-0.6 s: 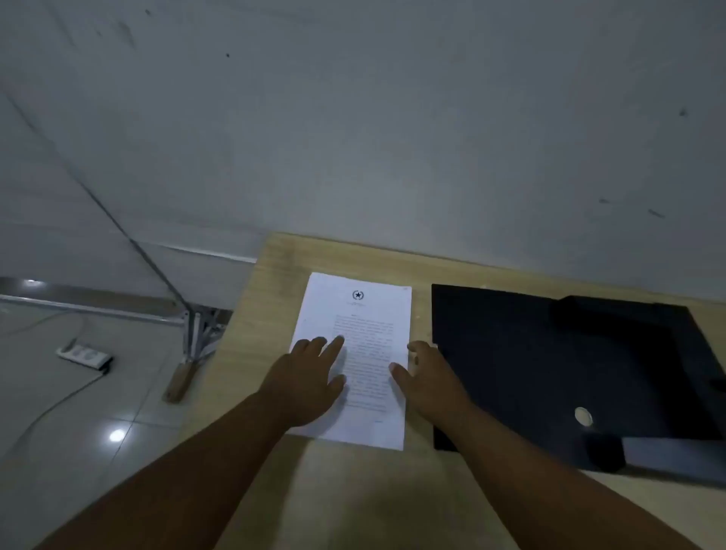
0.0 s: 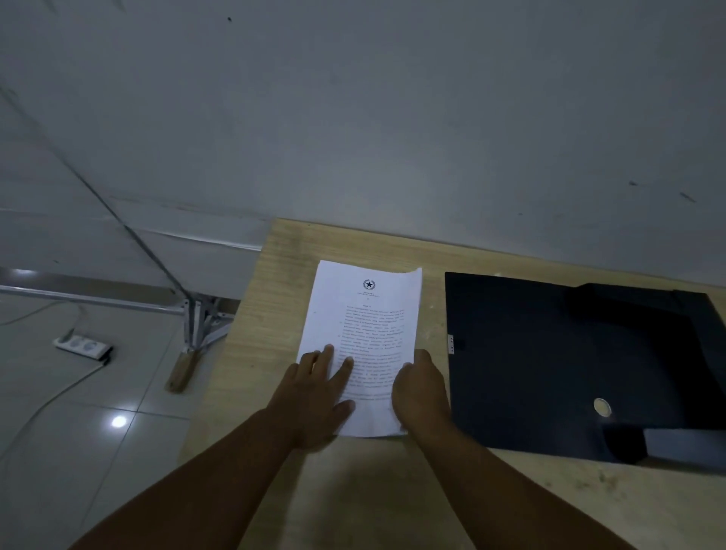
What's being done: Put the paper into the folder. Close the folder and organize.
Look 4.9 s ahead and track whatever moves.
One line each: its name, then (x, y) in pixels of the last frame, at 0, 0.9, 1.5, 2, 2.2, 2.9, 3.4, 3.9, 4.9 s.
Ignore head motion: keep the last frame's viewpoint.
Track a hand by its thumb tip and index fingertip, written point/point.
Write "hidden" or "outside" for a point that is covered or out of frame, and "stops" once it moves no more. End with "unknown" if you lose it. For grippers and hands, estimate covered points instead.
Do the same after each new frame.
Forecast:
stack of white printed paper: (361, 344) (474, 346) (556, 358) (561, 374) (574, 372) (602, 365) stops
black document folder: (596, 369) (596, 369) (596, 369) (597, 380) (573, 376) (521, 365) (510, 360) (527, 364) (529, 367)
left hand: (354, 400)/(347, 354) (417, 347)/(427, 328) (513, 361)/(511, 338) (520, 379)/(520, 358) (535, 375)/(531, 356) (578, 371)/(566, 345) (590, 366)/(565, 367) (437, 362)/(419, 356) (404, 332)/(420, 347)
right hand: (406, 362)/(403, 362) (539, 378)/(523, 370) (669, 390)/(657, 370) (725, 403)/outside (723, 399)/outside (661, 395)/(685, 370) (655, 396)/(688, 373) (520, 377)/(527, 343) (421, 362)/(430, 349)

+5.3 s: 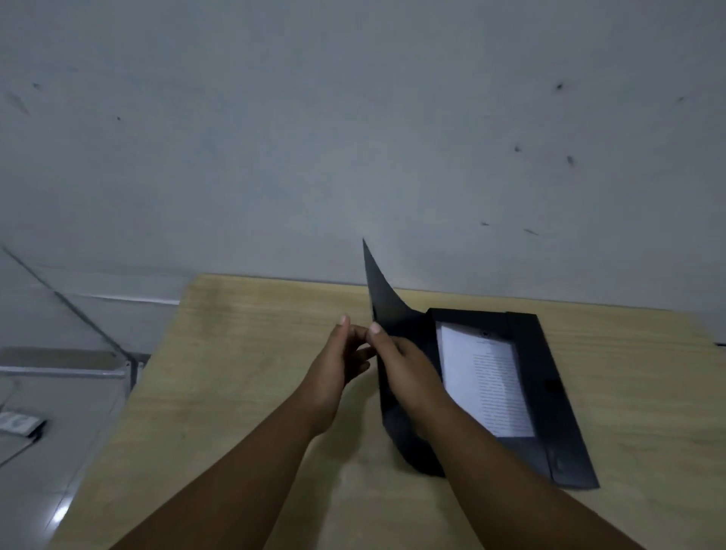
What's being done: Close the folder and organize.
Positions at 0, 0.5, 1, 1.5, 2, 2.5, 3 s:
black document folder: (465, 388) (526, 382) (511, 389) (501, 390) (503, 391) (460, 372) (441, 360)
left hand: (346, 321)/(379, 349) (523, 372)/(531, 354) (516, 421)/(487, 372) (512, 428)/(479, 385) (514, 426)/(482, 379) (457, 406)/(430, 364) (436, 387)/(413, 347)
right hand: (372, 324)/(367, 336) (560, 353)/(551, 362) (565, 401)/(571, 399) (549, 371)/(550, 381) (560, 405)/(553, 403) (512, 382)/(509, 381) (489, 370)/(490, 367)

